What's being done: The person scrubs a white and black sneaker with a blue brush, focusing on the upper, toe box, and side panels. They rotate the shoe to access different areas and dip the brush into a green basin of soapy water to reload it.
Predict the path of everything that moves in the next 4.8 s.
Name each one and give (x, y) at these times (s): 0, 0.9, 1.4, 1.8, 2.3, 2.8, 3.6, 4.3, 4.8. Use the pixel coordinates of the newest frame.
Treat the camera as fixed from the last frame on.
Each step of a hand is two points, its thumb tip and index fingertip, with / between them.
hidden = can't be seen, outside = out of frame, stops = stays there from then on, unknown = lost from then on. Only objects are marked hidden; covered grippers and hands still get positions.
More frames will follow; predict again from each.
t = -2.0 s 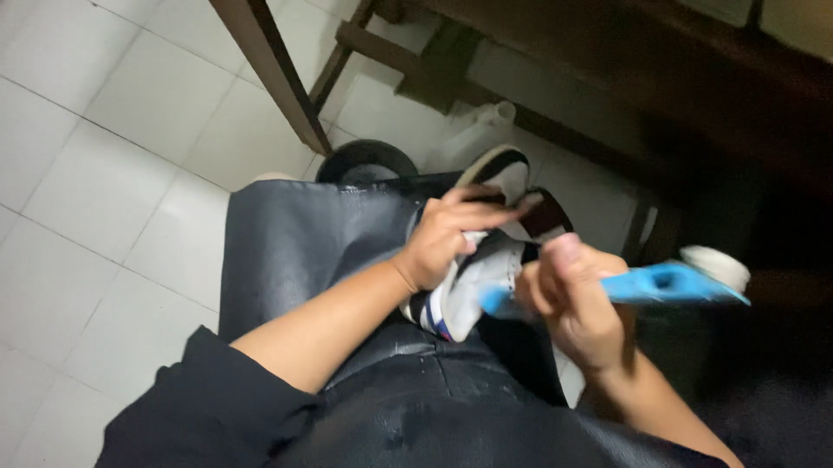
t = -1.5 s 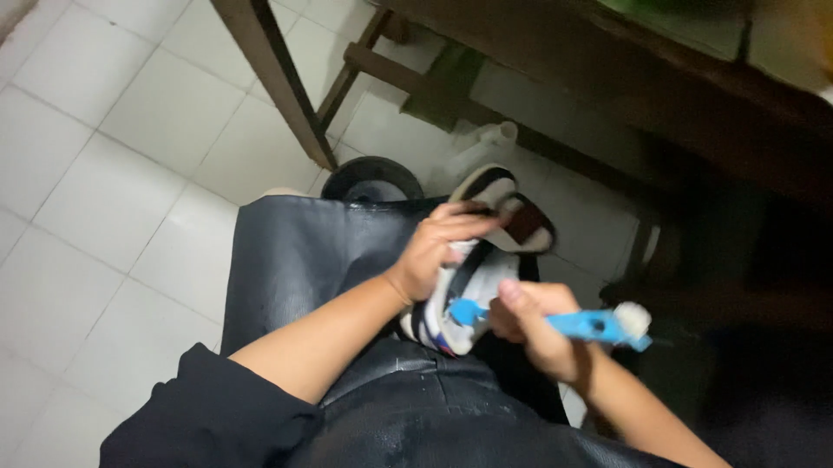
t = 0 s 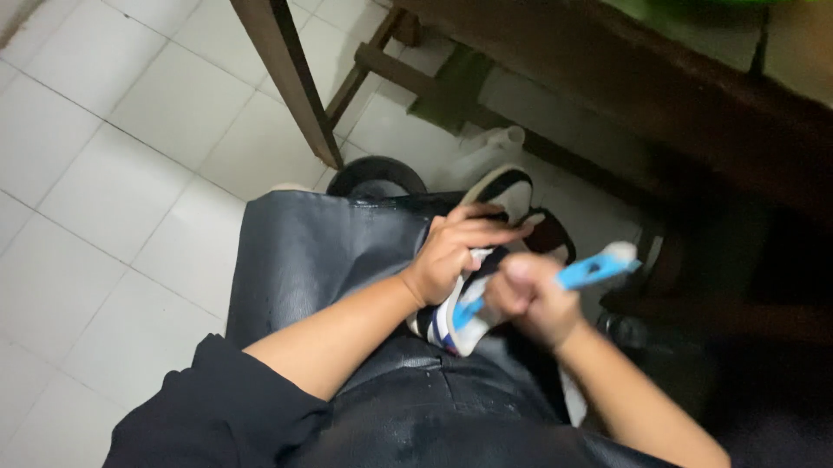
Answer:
blue long-handled brush: (549, 282) (532, 295) (570, 263) (586, 286) (563, 264) (601, 296) (540, 300) (549, 283) (592, 286)
right hand: (516, 265)/(534, 299) (493, 265)/(506, 309) (535, 221)/(548, 273) (546, 254)/(549, 301) (531, 245)/(540, 288) (552, 257)/(557, 306) (517, 264)/(531, 312) (511, 265)/(527, 305) (559, 252)/(561, 296)

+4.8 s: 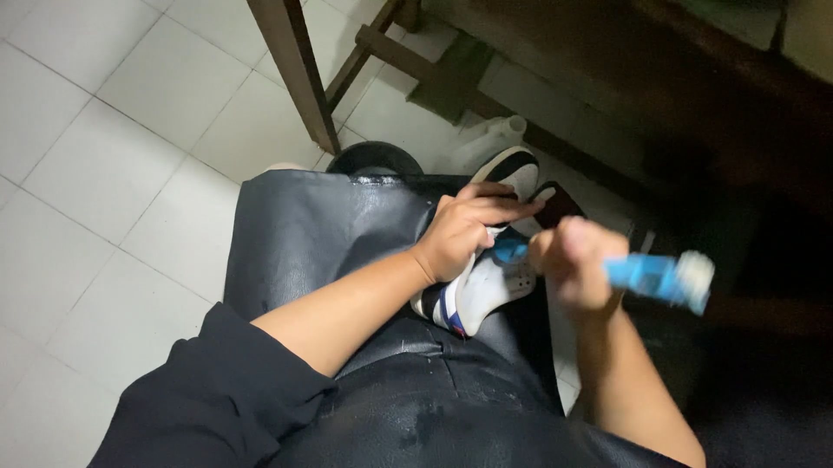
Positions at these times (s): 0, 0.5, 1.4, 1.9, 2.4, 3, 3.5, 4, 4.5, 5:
white and black sneaker: (487, 244) (493, 247) (491, 254) (472, 251) (476, 247) (478, 241) (478, 248) (479, 247) (472, 250) (469, 243)
blue long-handled brush: (599, 268) (606, 296) (698, 278) (530, 279) (669, 255) (589, 310) (696, 297) (598, 325) (624, 275) (628, 291)
left hand: (488, 234)/(533, 208) (492, 248)/(536, 208) (476, 261)/(526, 212) (457, 263)/(505, 207) (465, 262)/(512, 205) (473, 270)/(519, 205) (472, 260)/(516, 205) (476, 258)/(523, 204) (467, 263)/(516, 203) (461, 255)/(507, 196)
right hand: (567, 234)/(566, 279) (617, 265)/(608, 309) (739, 249)/(673, 282) (537, 233)/(513, 284) (657, 234)/(643, 247) (647, 267)/(593, 311) (730, 266)/(666, 300) (643, 282)/(600, 318) (636, 244)/(588, 281) (594, 251)/(553, 298)

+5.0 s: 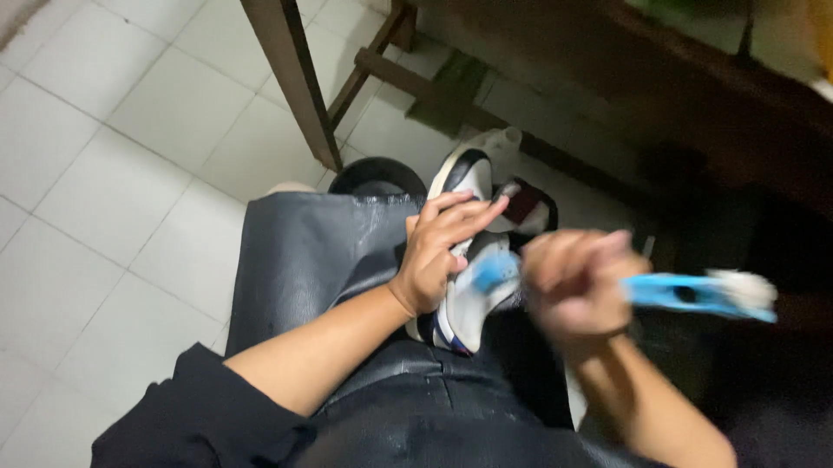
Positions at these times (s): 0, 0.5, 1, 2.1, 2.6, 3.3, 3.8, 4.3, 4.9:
white and black sneaker: (469, 250) (470, 250) (469, 256) (472, 262) (465, 251) (463, 247) (457, 249) (492, 247) (470, 239)
blue long-handled brush: (622, 287) (548, 319) (538, 345) (573, 348) (574, 332) (523, 329) (603, 322) (653, 371) (548, 343)
left hand: (462, 261)/(503, 203) (462, 259)/(505, 204) (469, 257)/(508, 211) (457, 267)/(503, 210) (460, 257)/(501, 208) (457, 249)/(495, 206) (437, 245)/(476, 197) (479, 276)/(537, 226) (454, 250)/(500, 201)
right hand: (588, 250)/(551, 298) (550, 310)/(515, 328) (497, 319)/(515, 348) (510, 312)/(540, 357) (502, 300)/(503, 320) (507, 292)/(493, 324) (551, 293)/(556, 338) (595, 320)/(589, 374) (513, 308)/(496, 349)

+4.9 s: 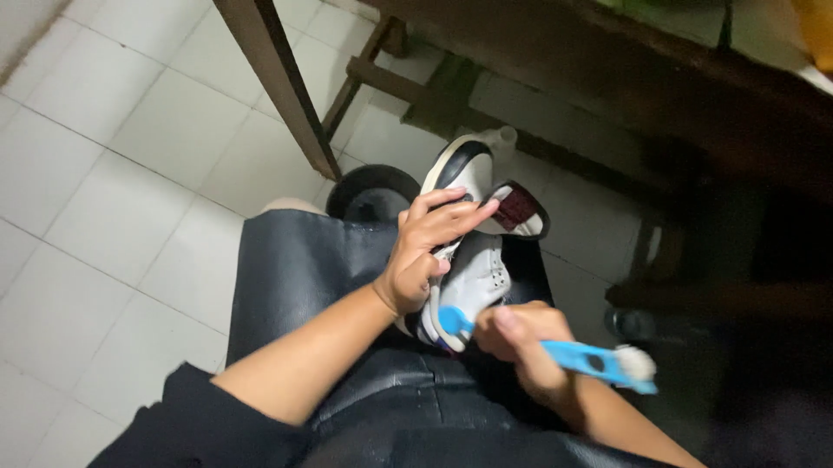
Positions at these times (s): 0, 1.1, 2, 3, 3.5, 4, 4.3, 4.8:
white and black sneaker: (463, 247) (458, 251) (460, 242) (439, 243) (445, 248) (369, 189) outside outside
blue long-handled brush: (547, 348) (580, 332) (575, 332) (580, 249) (600, 273) outside hidden outside
left hand: (448, 259)/(492, 207) (439, 259)/(483, 199) (447, 259)/(492, 197) (414, 227)/(447, 165) (381, 220)/(413, 200) (353, 242)/(416, 183) (387, 95)/outside (357, 13)/outside
right hand: (509, 315)/(495, 356) (514, 287)/(539, 331) (571, 334)/(568, 341) (536, 249)/(553, 282) (516, 263)/(511, 284) unknown

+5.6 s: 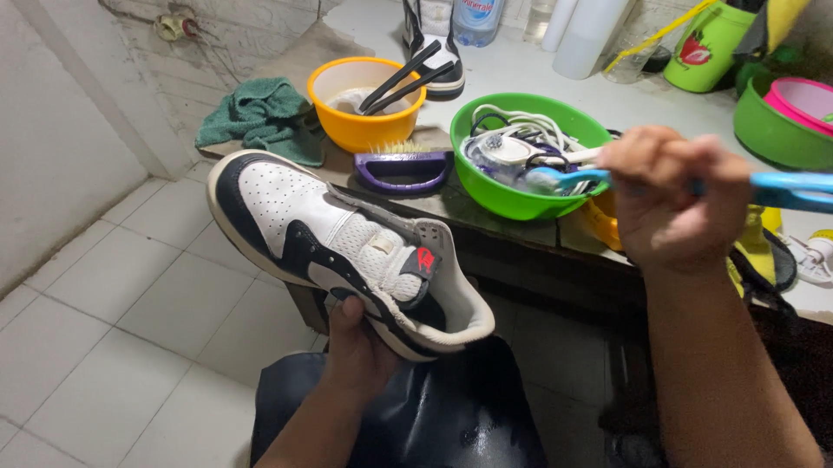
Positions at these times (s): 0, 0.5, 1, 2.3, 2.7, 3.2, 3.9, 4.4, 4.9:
white and black sneaker: (349, 255) (357, 269) (346, 271) (395, 447) (402, 453) (358, 315) (348, 313) (349, 294) (379, 281)
blue long-handled brush: (690, 185) (672, 175) (689, 171) (513, 407) (518, 420) (530, 456) (526, 462) (535, 460) outside
left hand: (355, 301)/(373, 251) (352, 325)/(386, 268) (351, 322)/(371, 268) (378, 417)/(362, 382) (407, 432)/(378, 360) (393, 380)/(379, 334) (346, 338)/(395, 324) (339, 344)/(381, 303) (386, 348)/(408, 289)
right hand: (714, 152)/(681, 196) (636, 145)/(620, 174) (772, 156)/(716, 207) (502, 391)/(499, 429) (507, 400)/(505, 434) (513, 430)/(508, 460) (499, 458)/outside outside outside

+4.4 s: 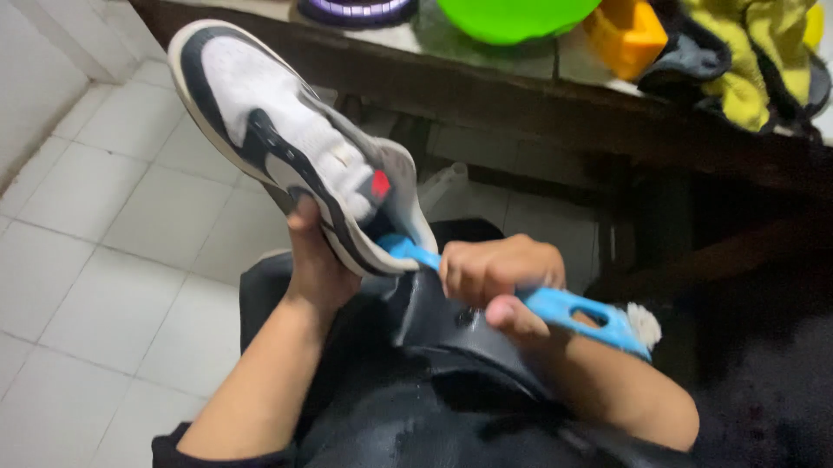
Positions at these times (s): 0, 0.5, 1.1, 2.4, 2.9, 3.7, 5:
white and black sneaker: (307, 156) (340, 135) (351, 165) (366, 195) (409, 226) (441, 216) (405, 236)
blue long-handled brush: (521, 294) (505, 331) (515, 319) (524, 300) (534, 284) (514, 288) (521, 280)
left hand: (301, 209)/(350, 170) (352, 204)/(379, 150) (374, 227)/(364, 200) (402, 256)/(373, 196) (410, 264)/(425, 229) (441, 207)/(397, 124) (395, 205)/(384, 172)
right hand: (489, 324)/(497, 319) (475, 375)/(502, 337) (498, 303)/(507, 319) (510, 287)/(510, 312) (499, 266)/(505, 298) (487, 277)/(461, 269) (488, 260)/(489, 292)

